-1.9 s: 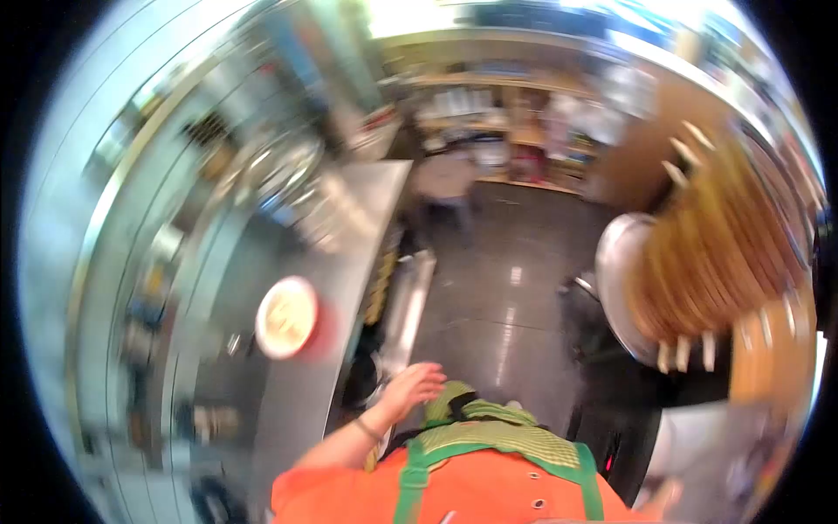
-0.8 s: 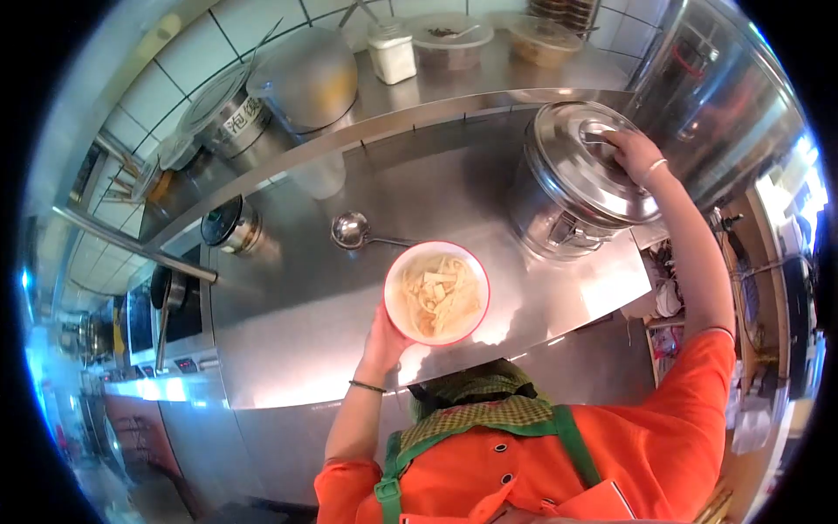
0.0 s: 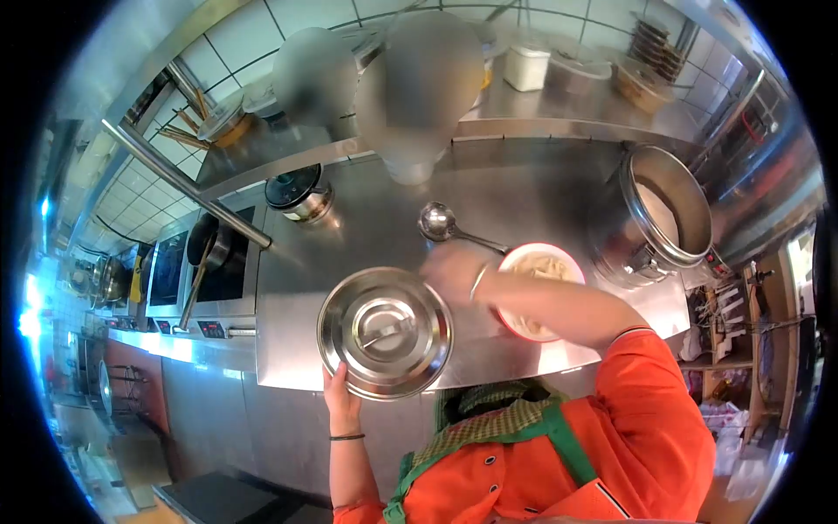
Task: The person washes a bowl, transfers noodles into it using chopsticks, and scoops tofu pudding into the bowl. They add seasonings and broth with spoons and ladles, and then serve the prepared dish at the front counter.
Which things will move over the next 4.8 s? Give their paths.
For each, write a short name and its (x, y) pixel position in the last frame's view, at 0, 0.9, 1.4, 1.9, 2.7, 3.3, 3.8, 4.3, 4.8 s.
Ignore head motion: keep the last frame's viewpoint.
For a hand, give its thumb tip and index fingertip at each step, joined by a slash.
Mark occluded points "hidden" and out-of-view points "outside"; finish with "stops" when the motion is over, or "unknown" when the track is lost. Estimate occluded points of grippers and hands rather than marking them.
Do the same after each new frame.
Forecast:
round steel pot lid: (385, 331) (379, 300) stops
large steel ladle: (457, 232) (648, 183) (687, 199) (682, 204) (660, 214) (684, 191) (590, 268) (581, 249) (682, 189)
left hand: (342, 364)/(333, 347) (399, 318)/(393, 302) (475, 331)/(465, 319) (495, 339)/(482, 329) (489, 334)/(478, 325) (479, 319)/(473, 308) (452, 346)/(447, 333) (449, 349)/(447, 338) (458, 345)/(455, 335)
right hand: (443, 283)/(440, 272) (690, 255)/(682, 237) (723, 202)/(721, 202) (711, 202)/(711, 201) (688, 196)/(690, 189) (724, 181)/(728, 175) (640, 267)/(648, 264) (631, 262)/(638, 259) (729, 219)/(730, 216)

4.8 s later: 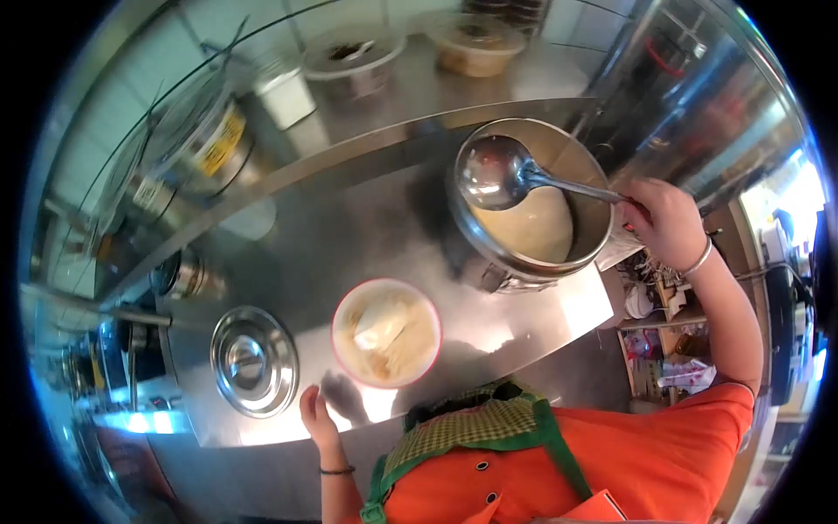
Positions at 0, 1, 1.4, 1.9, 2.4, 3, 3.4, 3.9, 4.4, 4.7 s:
round steel pot lid: (254, 362) (254, 362) (254, 362) (254, 362) (254, 362) (254, 362) (255, 361) (255, 356) (543, 201) (547, 191)
large steel ladle: (534, 178) (544, 196) (545, 202) (568, 181) (429, 333) (397, 306) (400, 267) (509, 242) (669, 221) (670, 221)
left hand: (318, 398)/(315, 388) (325, 400)/(322, 392) (321, 397)/(317, 388) (321, 391)/(315, 382) (278, 406)/(271, 395) (248, 378)/(233, 361) (246, 371)/(243, 359) (239, 363)/(237, 347) (552, 191)/(554, 180) (556, 179)/(562, 162)
right hand: (623, 209)/(626, 202) (588, 206)/(592, 204) (599, 205)/(600, 206) (646, 196)/(644, 193) (512, 321)/(519, 313) (473, 312)/(476, 303) (491, 300)/(488, 289) (602, 290)/(596, 279) (704, 274)/(697, 269) (705, 276)/(697, 269)

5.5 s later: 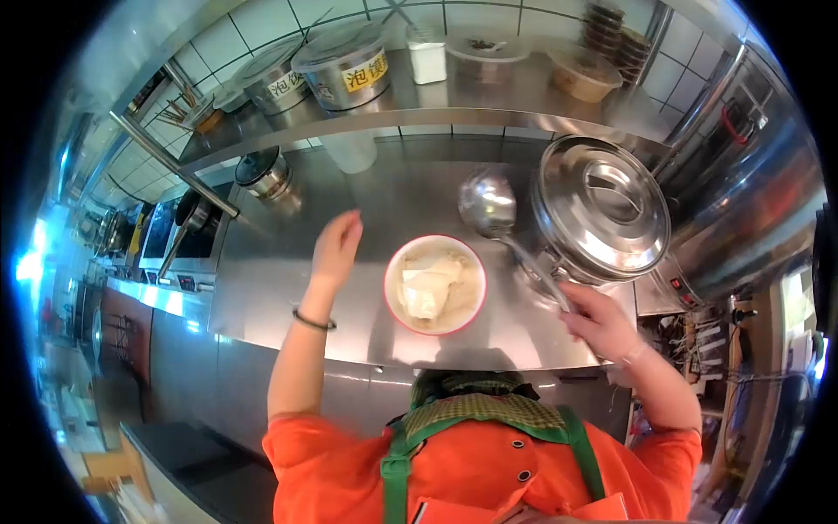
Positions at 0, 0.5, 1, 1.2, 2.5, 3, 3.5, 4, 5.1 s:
large steel ladle: (508, 240) (487, 237) (476, 224) stops
clear plastic lid: (339, 45) (339, 45) (339, 45) (346, 40) (279, 263) stops
clear plastic lid: (268, 65) (268, 65) (268, 65) (268, 65) (229, 82) (313, 228) (321, 226) stops
steel sauce pot with white label: (280, 84) (280, 84) (280, 84) (280, 84) (280, 84) (276, 78) (269, 86) (230, 156) (348, 257)
small steel sauce ladle: (314, 25) (314, 25) (314, 25) (314, 25) (314, 25) (314, 25) (295, 35) (259, 113) (417, 238)
left hand: (361, 229)/(359, 217) (329, 309)/(332, 303) (310, 133)/(301, 111) (320, 63)/(316, 44) (265, 287)/(256, 274) (252, 89)/(240, 77) (254, 90)/(242, 97) (208, 182)/(196, 182) (328, 302)/(312, 293)
right hand: (565, 319)/(558, 287) (507, 294)/(508, 273) (471, 260)/(463, 232) (427, 160)/(413, 134) (237, 99)/(225, 93) (321, 234)/(308, 226) (339, 209)/(314, 191) (240, 115)/(251, 100) (458, 191)/(447, 214)

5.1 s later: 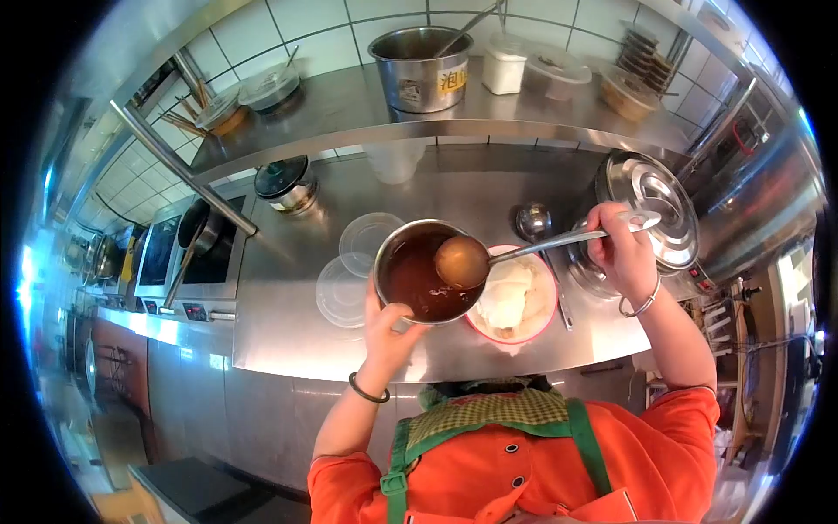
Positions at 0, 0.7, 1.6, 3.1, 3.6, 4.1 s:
steel sauce pot with white label: (431, 272) (395, 283) (397, 281) (319, 90) stops
small steel sauce ladle: (530, 249) (564, 288) (555, 283) (375, 32) (381, 20) (381, 20)
left hand: (429, 323)/(410, 316) (398, 329)/(380, 323) (402, 328)/(384, 323) (304, 92)/(289, 97) (305, 88)/(268, 76) (378, 281)/(366, 250)
right hand: (605, 208)/(595, 228) (621, 280)/(610, 290) (596, 326)/(594, 319) (521, 242)/(511, 216) (471, 252)/(461, 235) (395, 249)/(400, 247)

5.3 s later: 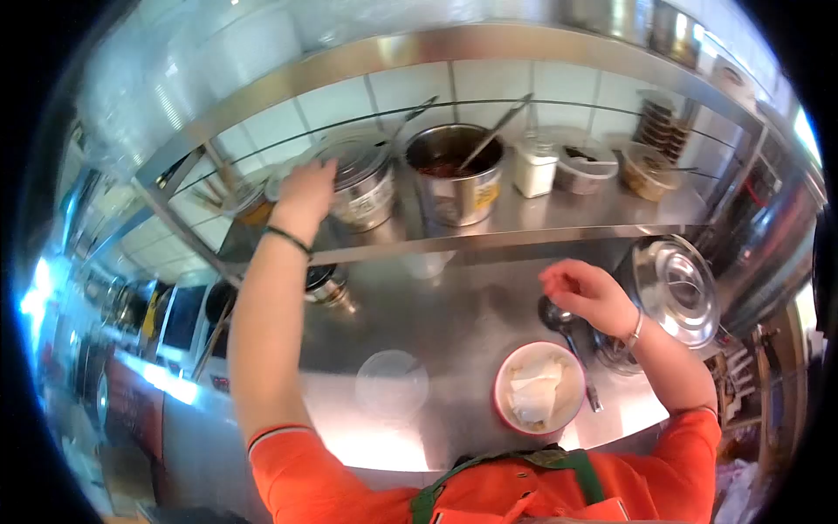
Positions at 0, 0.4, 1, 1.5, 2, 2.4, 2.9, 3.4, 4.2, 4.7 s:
glass jar of white seasoning: (536, 165) (532, 169) (538, 296) (501, 371) (509, 373) (503, 374) (496, 375) (493, 382) (559, 196) (533, 165)
small long-handled steel spoon: (536, 118) (533, 125) (577, 316) (574, 379) (584, 380) (589, 388) (612, 375) (599, 394) (613, 158) (562, 127)
left hand: (312, 191)/(331, 159) (379, 256)/(402, 204) (554, 323)/(513, 277) (516, 389)/(482, 354) (521, 391)/(494, 355) unknown
right hand: (556, 298)/(546, 273) (521, 149)/(546, 123) (545, 309)/(561, 255) (556, 374)/(552, 376) (586, 364)/(575, 375) (581, 381)/(573, 383) (630, 363)/(618, 373) (613, 413)/(608, 407) (552, 231)/(573, 182) (519, 177)/(554, 153)

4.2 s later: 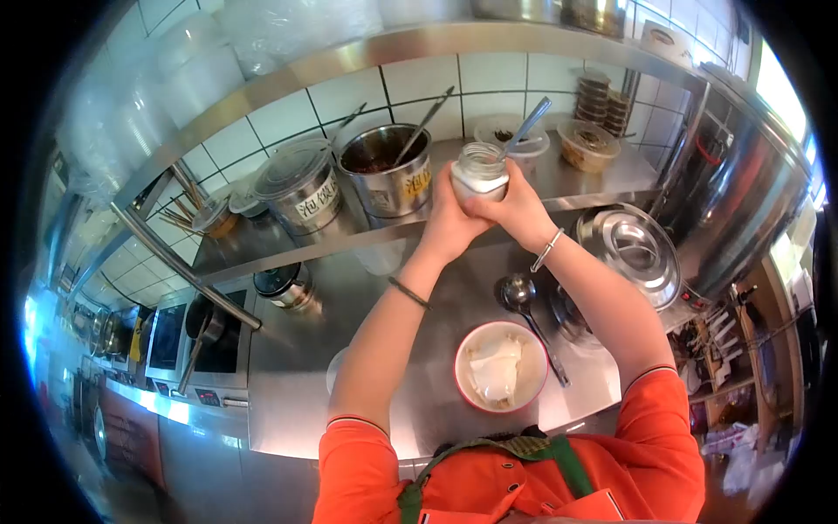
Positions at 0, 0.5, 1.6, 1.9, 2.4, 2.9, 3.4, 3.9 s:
glass jar of white seasoning: (479, 176) (463, 152) stops
small long-handled steel spoon: (522, 131) (485, 113) stops
steel chili pot with yellow label: (389, 170) (389, 170) (370, 273) (381, 297) (402, 315) (396, 346) (398, 361) (409, 355)
small steel chili ladle: (422, 127) (422, 127) (408, 271) (427, 299) (451, 288) (548, 350) (529, 379) (539, 376)
left hand: (496, 219)/(454, 170) (374, 255)/(363, 239) (368, 323)/(344, 314) (378, 348)/(356, 340) (397, 366)/(378, 360) (397, 394)/(378, 388) (397, 406)/(380, 399) (409, 402)/(391, 395)
right hand: (468, 206)/(493, 160) (448, 164)/(482, 139) (441, 269)/(429, 263) (476, 295)/(464, 290) (514, 259)/(504, 264) (598, 368)/(596, 362) (557, 423)/(553, 415) (560, 420)/(557, 410)

